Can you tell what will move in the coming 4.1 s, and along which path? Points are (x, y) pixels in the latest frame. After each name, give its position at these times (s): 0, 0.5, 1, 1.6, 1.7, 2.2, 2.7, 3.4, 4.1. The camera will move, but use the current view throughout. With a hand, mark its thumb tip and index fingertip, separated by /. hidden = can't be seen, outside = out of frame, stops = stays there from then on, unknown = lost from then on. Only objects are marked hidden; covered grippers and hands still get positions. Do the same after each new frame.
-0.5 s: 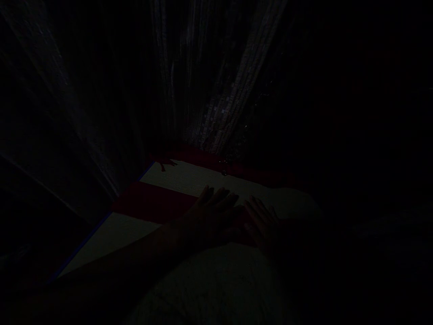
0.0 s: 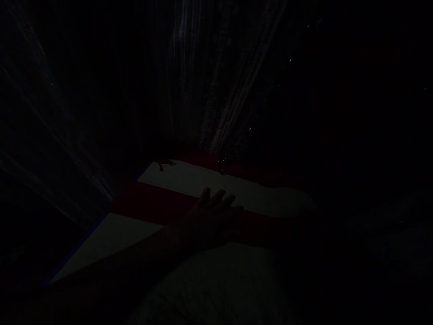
left hand: (241, 234)/(242, 207) (242, 236)/(243, 208) (241, 235)/(242, 209) (230, 232)/(234, 207) (213, 225)/(221, 202) (197, 218)/(205, 196) unknown

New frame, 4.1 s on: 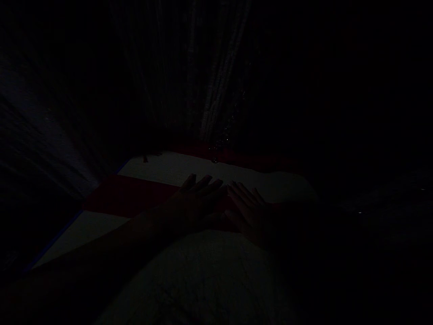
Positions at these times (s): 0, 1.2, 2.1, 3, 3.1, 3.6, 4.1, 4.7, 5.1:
left hand: (226, 217)/(227, 188) (232, 222)/(231, 186) (229, 232)/(226, 191) stops

